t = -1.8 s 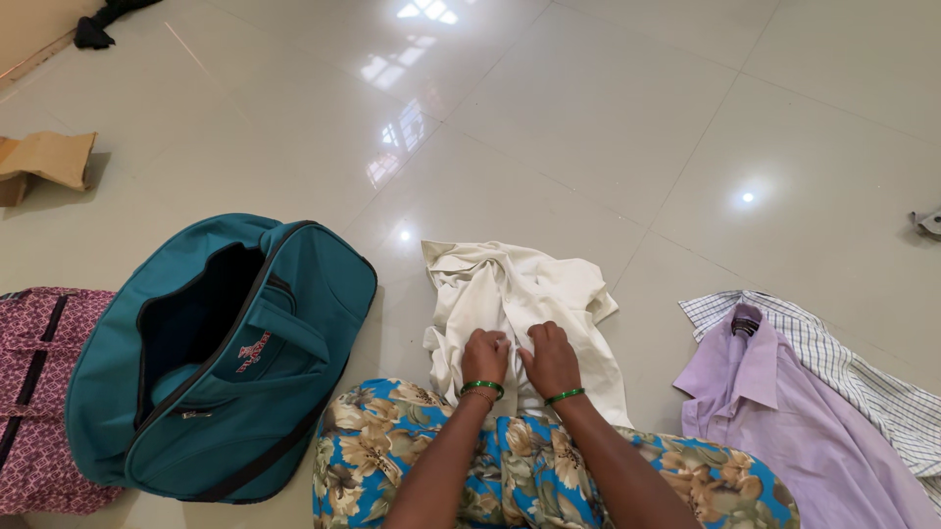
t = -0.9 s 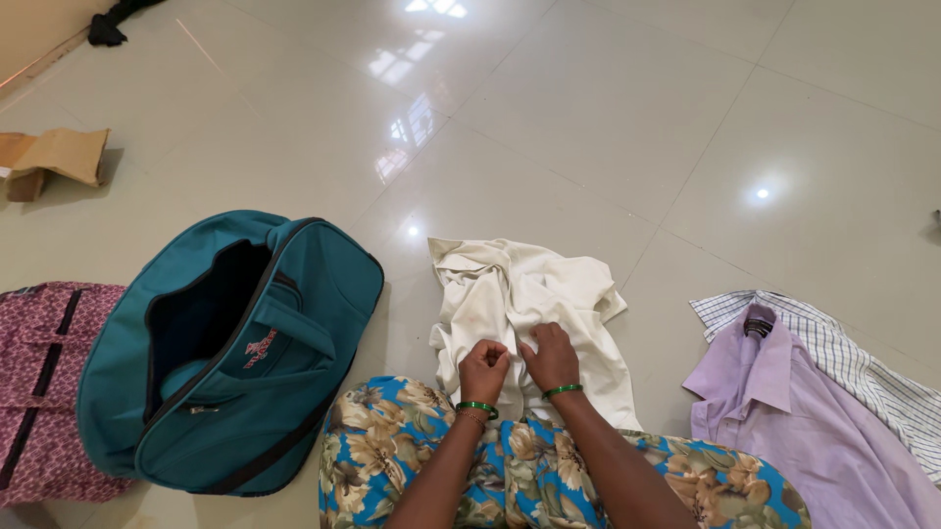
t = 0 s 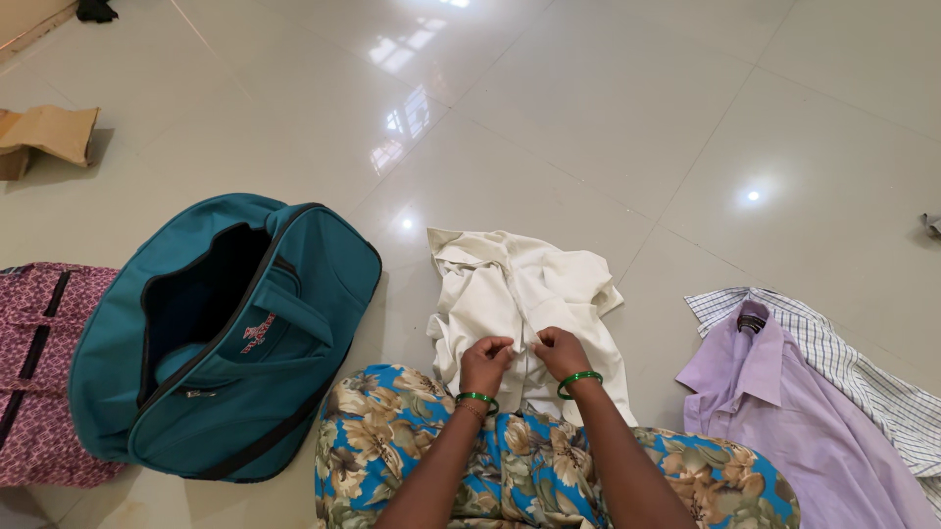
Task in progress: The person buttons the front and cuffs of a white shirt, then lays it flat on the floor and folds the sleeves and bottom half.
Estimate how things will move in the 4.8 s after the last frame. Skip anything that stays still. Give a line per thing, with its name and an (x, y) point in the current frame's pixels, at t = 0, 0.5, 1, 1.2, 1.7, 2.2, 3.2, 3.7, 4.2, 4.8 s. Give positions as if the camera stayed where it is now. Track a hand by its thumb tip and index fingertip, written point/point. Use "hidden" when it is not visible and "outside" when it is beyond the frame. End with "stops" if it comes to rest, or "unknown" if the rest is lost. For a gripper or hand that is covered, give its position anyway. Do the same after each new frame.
left hand: (509, 350)/(510, 343) (520, 351)/(518, 345) (519, 351)/(517, 346) (515, 348)/(513, 344) (517, 346)/(517, 343) (518, 334)/(513, 330) (516, 366)/(516, 359) (521, 370)/(521, 367) (524, 363)/(527, 357) (526, 362)/(521, 356)
right hand: (533, 345)/(538, 344) (524, 352)/(530, 350) (526, 351)/(527, 349) (525, 353)/(524, 350) (527, 351)/(526, 350) (525, 340)/(530, 340) (535, 377)/(541, 368) (543, 373)/(546, 371) (540, 363)/(540, 365) (536, 360)/(533, 364)

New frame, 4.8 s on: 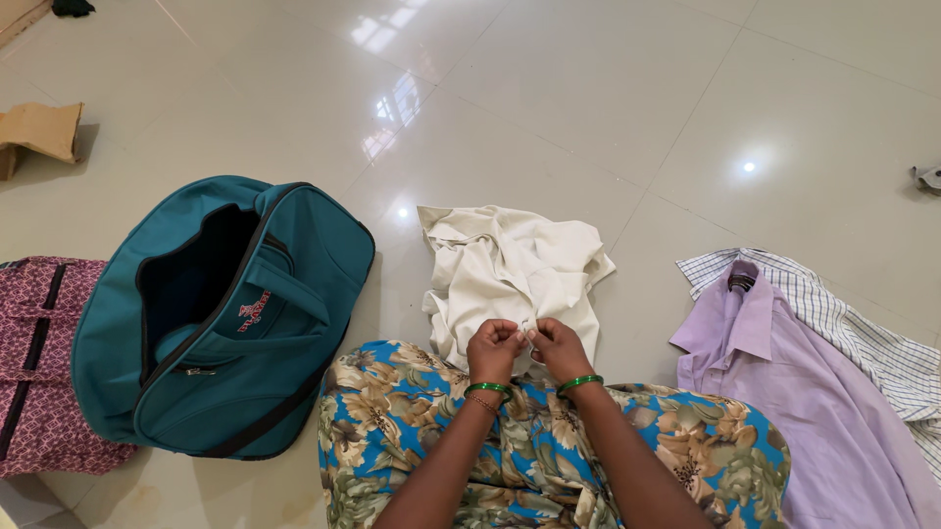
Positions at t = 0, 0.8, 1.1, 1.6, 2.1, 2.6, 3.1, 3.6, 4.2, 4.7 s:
left hand: (520, 332)/(514, 327) (523, 329)/(521, 325) (526, 316)/(526, 312) (528, 308)/(522, 303) (519, 287)/(512, 273) (518, 339)/(521, 338) (510, 330)/(507, 330) (521, 334)/(520, 328) (520, 330)/(516, 325) (517, 329)/(513, 326)
right hand: (529, 331)/(527, 334) (537, 333)/(531, 334) (533, 325)/(536, 322) (538, 313)/(540, 313) (544, 329)/(548, 323) (541, 341)/(546, 338) (534, 329)/(537, 330) (528, 334)/(534, 331) (526, 333)/(531, 329) (528, 332)/(526, 329)

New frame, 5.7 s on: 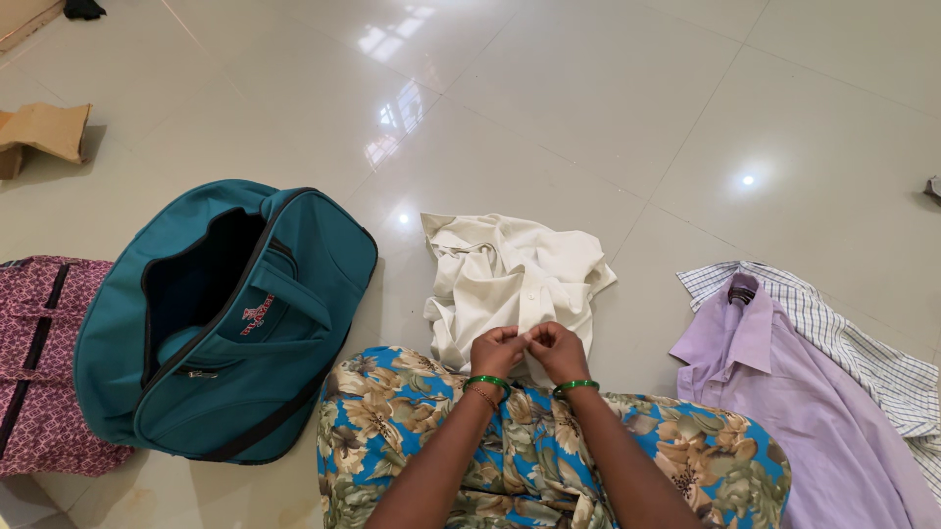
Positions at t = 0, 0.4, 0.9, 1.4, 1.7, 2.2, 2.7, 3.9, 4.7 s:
white long-sleeved shirt: (516, 289) (518, 289) (517, 296) (527, 292) (530, 298) (520, 317) (539, 331) (548, 430) (518, 418)
left hand: (526, 336)/(521, 333) (523, 331)/(518, 322) (457, 277)/(419, 263) (491, 292)/(506, 263) (523, 373)/(529, 337) (492, 312)/(472, 292) (498, 293)/(501, 279) (498, 398)/(512, 364) (465, 352)/(468, 322)
right hand: (524, 341)/(529, 338) (532, 334)/(532, 335) (549, 330)/(546, 325) (562, 309)/(562, 301) (548, 311)/(560, 289) (536, 308)/(539, 298) (566, 330)/(577, 318) (598, 400)/(593, 379) (578, 373)/(586, 329)

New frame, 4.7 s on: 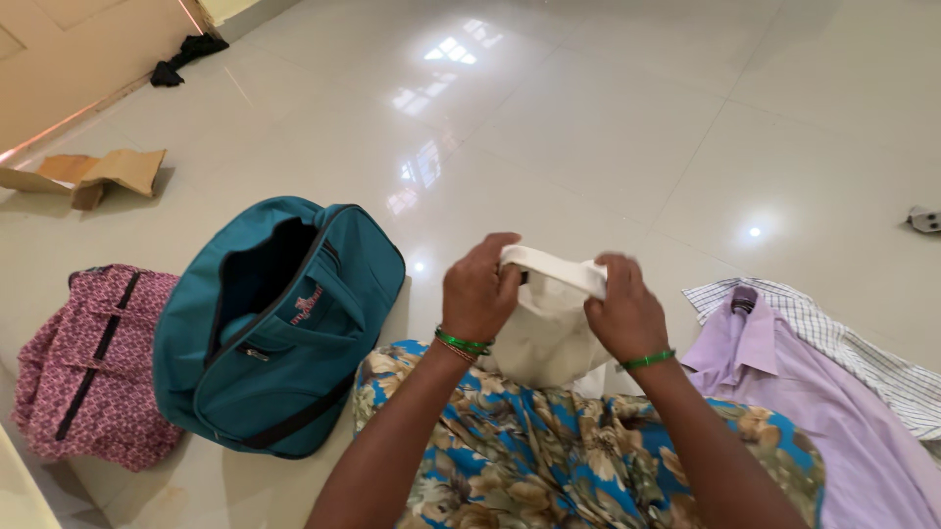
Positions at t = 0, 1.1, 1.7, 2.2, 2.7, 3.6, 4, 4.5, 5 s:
white long-sleeved shirt: (548, 323) (514, 281) (525, 269) (512, 286) (508, 269) (518, 295) (521, 263) (595, 179) (662, 179)
left hand: (509, 263)/(513, 239) (458, 199)/(470, 184) (459, 214)/(472, 201) (441, 225)/(454, 214) (436, 218)/(449, 205) (448, 250)/(451, 231) (392, 222)/(397, 218) (483, 261)/(471, 234) (543, 289)/(513, 224)
right hand: (594, 296)/(600, 257) (482, 373)/(468, 312) (555, 290)/(550, 240) (559, 280)/(556, 267) (547, 299)/(540, 257) (521, 343)/(535, 309) (604, 214)/(605, 205) (619, 3)/(627, 2) outside

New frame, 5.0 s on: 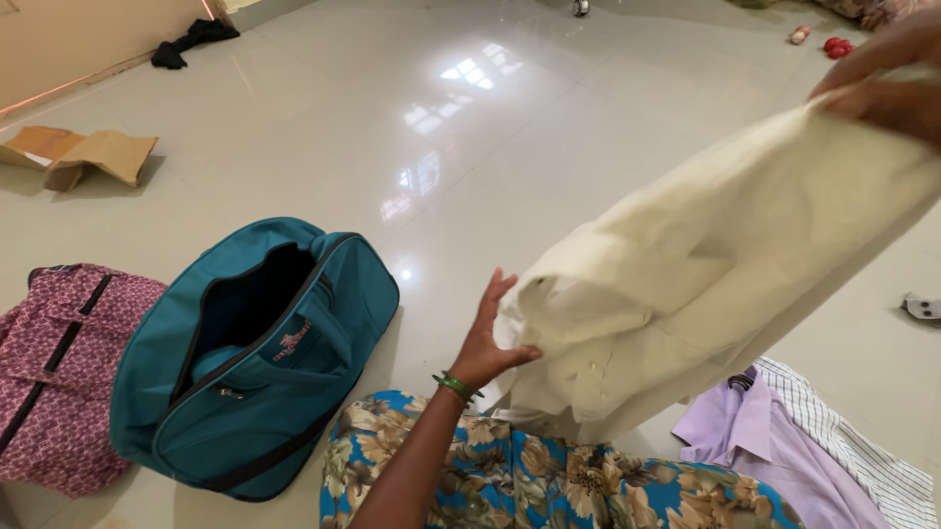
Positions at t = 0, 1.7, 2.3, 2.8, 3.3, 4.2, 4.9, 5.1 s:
white long-sleeved shirt: (684, 279) (649, 162) (658, 187) (708, 222) (834, 150) (585, 268) (558, 274) (552, 266)
left hand: (537, 359)/(511, 283) outside outside (604, 41)/(601, 39) outside (459, 215)/(463, 190) (431, 246)/(434, 216) (421, 273)/(430, 245)
right hand: (813, 60)/(810, 62) outside (931, 140)/(927, 148) outside outside (519, 402)/(520, 391) (450, 397)/(440, 383) (478, 385)/(466, 363)

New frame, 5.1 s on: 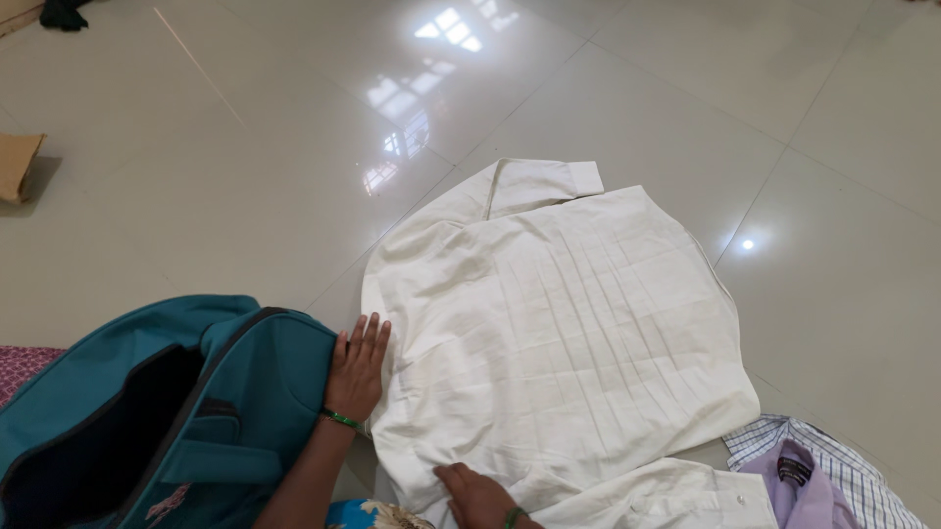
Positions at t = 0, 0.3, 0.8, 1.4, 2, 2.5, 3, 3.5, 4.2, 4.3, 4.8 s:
white long-sleeved shirt: (556, 341) (557, 344) (568, 369) (566, 376) (537, 383) (550, 375) (535, 375) (535, 381) (542, 385) (544, 387) (537, 380)
teal duffel bag: (169, 426) (169, 426) (134, 487) (97, 484) stops
left hand: (374, 358)/(384, 319) (354, 409)/(334, 367) outside outside (356, 446)/(324, 448) (348, 423)/(332, 412) (441, 486)/(441, 454) outside (313, 372)/(311, 373) (314, 366)/(321, 375) (315, 381)/(307, 381)
right hand: (454, 508)/(438, 473) (460, 517)/(442, 483) outside/(449, 513) outside/(452, 524) (696, 448)/(686, 425) (728, 472)/(724, 462) outside/(659, 509) outside (670, 438)/(699, 405) (671, 431)/(703, 398) (662, 430)/(703, 403)

